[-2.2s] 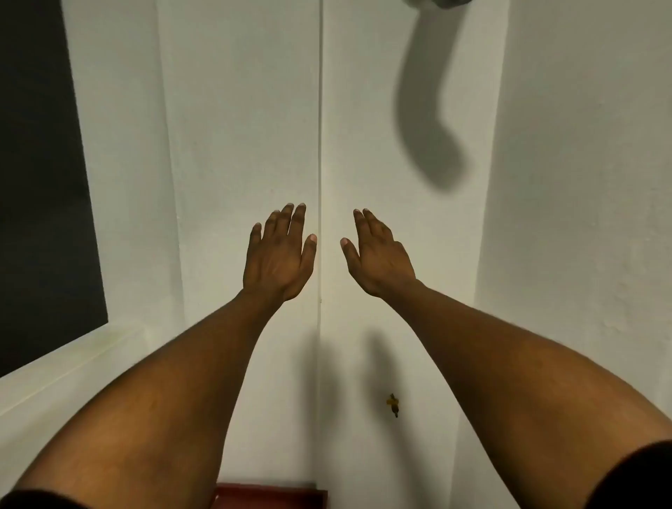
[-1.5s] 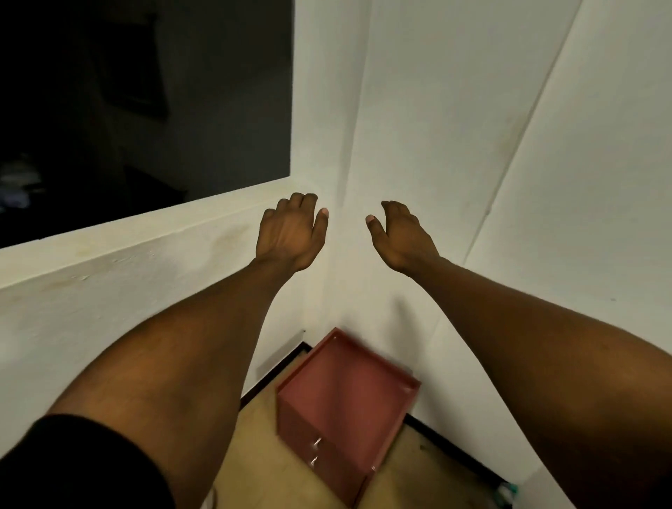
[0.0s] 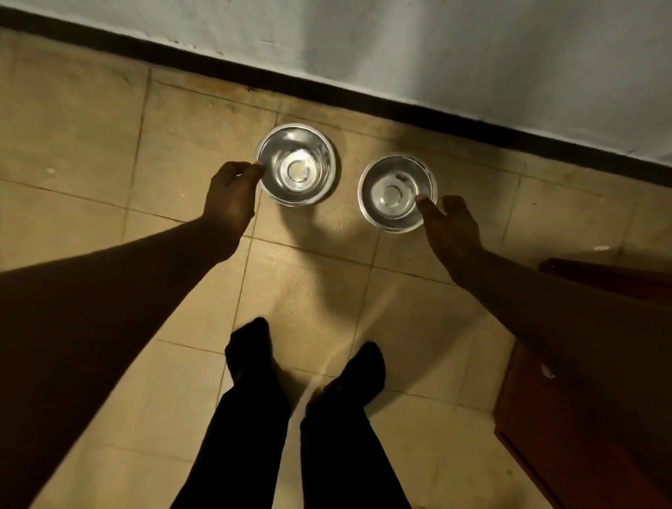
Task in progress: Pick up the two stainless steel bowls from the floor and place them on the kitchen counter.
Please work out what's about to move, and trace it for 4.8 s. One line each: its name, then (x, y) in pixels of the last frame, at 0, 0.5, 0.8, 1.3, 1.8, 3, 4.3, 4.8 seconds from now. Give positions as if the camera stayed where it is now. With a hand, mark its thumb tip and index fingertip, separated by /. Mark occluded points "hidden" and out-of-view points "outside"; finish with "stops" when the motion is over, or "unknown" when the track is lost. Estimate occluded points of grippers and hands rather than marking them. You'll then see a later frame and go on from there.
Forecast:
stainless steel bowl: (297, 165) (297, 165) (291, 164) outside hidden hidden hidden hidden
stainless steel bowl: (397, 193) (399, 191) (397, 184) (573, 156) hidden hidden hidden hidden
left hand: (260, 164)/(256, 169) (287, 186)/(272, 181) (281, 193)/(262, 179) (136, 95)/(114, 12) unknown
right hand: (421, 193)/(444, 198) (414, 208)/(429, 202) (416, 218)/(420, 209) (639, 276)/(637, 255) unknown

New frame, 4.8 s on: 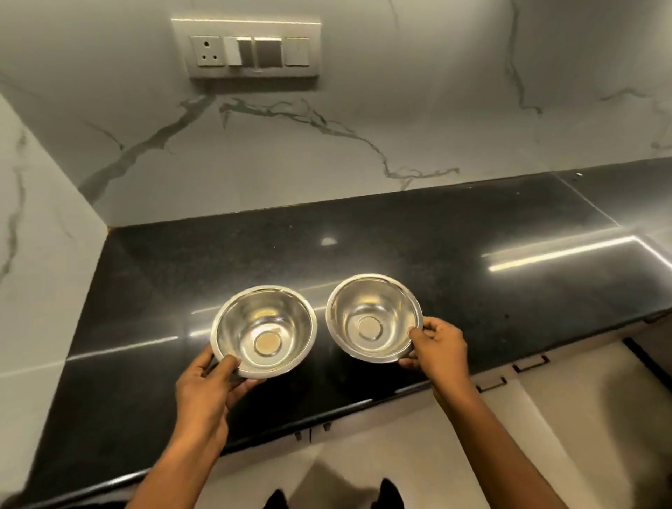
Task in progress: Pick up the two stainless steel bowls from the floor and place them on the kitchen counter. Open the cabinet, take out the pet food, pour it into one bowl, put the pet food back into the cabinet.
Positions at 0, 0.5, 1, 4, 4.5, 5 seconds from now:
stainless steel bowl: (374, 318) (404, 304) stops
left hand: (238, 356)/(232, 338) (255, 362)/(241, 348) (251, 360)/(203, 366) outside outside outside
right hand: (415, 330)/(409, 327) (416, 312)/(411, 312) (414, 301)/(423, 291) outside outside outside

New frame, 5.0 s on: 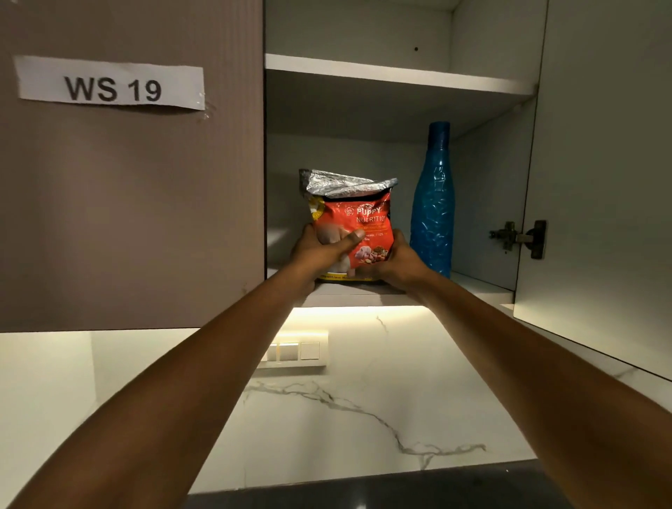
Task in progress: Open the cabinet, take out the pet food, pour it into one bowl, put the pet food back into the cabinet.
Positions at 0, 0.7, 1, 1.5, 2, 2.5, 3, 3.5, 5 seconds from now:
red puppy food bag: (352, 226) (375, 335) outside outside outside outside outside outside outside
left hand: (367, 230)/(333, 222) (378, 372)/(334, 315) outside outside outside outside outside outside outside
right hand: (351, 275)/(377, 237) (373, 437)/(398, 333) outside outside outside outside outside outside outside

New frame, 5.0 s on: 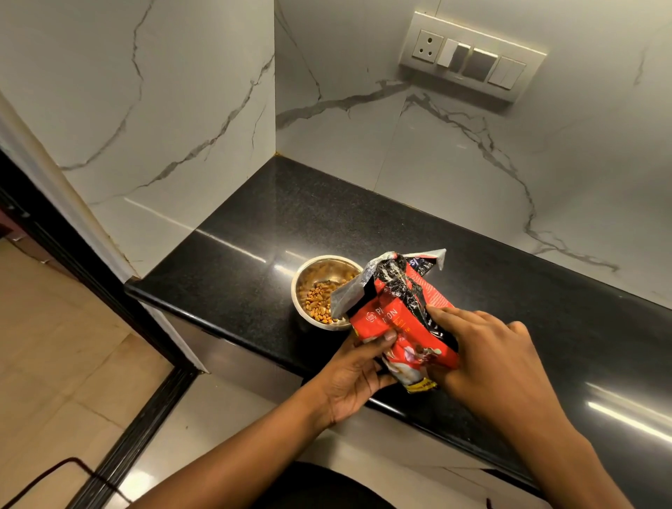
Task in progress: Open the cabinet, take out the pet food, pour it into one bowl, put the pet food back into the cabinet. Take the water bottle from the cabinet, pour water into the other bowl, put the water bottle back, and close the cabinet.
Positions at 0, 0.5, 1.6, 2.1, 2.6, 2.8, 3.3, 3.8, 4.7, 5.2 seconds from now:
red puppy food bag: (399, 318) (403, 318) (571, 235) hidden outside outside outside outside outside hidden
left hand: (404, 341)/(402, 325) (403, 346)/(399, 326) (526, 291)/(525, 202) unknown
right hand: (429, 376)/(429, 310) (432, 390)/(439, 321) (466, 322)/(531, 273) outside outside outside outside outside outside (593, 334)/(644, 277)

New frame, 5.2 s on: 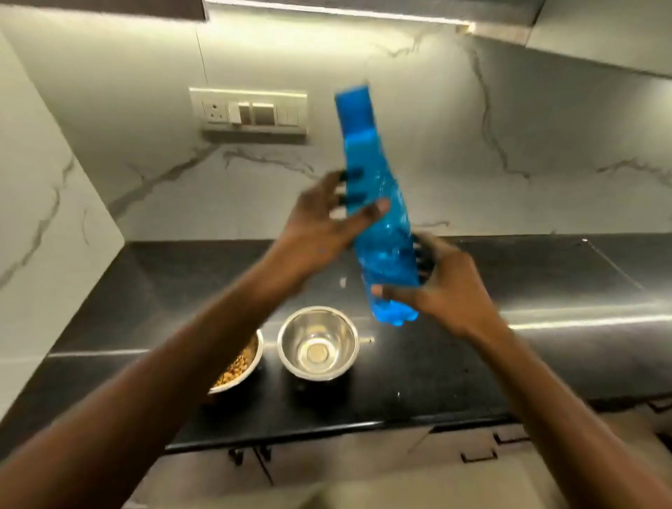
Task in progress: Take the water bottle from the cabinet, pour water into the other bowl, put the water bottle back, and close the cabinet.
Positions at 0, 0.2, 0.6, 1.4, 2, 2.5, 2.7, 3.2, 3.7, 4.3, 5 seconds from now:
blue water bottle: (378, 215) (372, 330) (383, 375) (401, 401) (405, 398) (406, 399) (406, 398) (404, 397) (392, 386) (362, 250) outside
left hand: (380, 203)/(364, 177) (368, 315)/(359, 300) (367, 352)/(361, 348) (378, 376)/(380, 384) (381, 372)/(384, 378) (379, 372)/(383, 379) (378, 372)/(382, 377) (378, 369)/(378, 375) (367, 358)/(362, 360) (375, 230)/(353, 201) outside
right hand: (378, 293)/(394, 238) (390, 385)/(386, 324) (405, 419)/(393, 367) (425, 444)/(416, 401) (430, 440)/(421, 397) (429, 440)/(423, 398) (428, 439)/(422, 396) (426, 436)/(418, 393) (410, 429)/(401, 382) (373, 308)/(373, 250) outside

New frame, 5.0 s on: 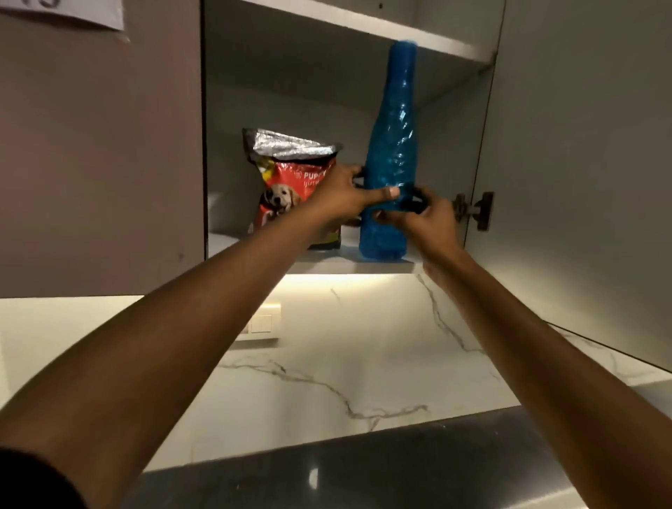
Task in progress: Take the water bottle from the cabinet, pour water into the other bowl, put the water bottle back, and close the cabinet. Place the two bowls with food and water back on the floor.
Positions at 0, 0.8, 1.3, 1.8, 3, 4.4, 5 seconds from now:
blue water bottle: (391, 160) (394, 178) (414, 174) (414, 174) hidden hidden hidden
brown cabinet door with instruction sheet: (583, 173) (583, 173) (583, 173) outside (389, 71) (367, 274) hidden
left hand: (395, 192)/(379, 176) (399, 196)/(378, 182) (589, 191)/(559, 130) outside (241, 250)/(207, 146) (242, 396)/(232, 333) outside
right hand: (377, 213)/(401, 188) (380, 216)/(409, 199) unknown

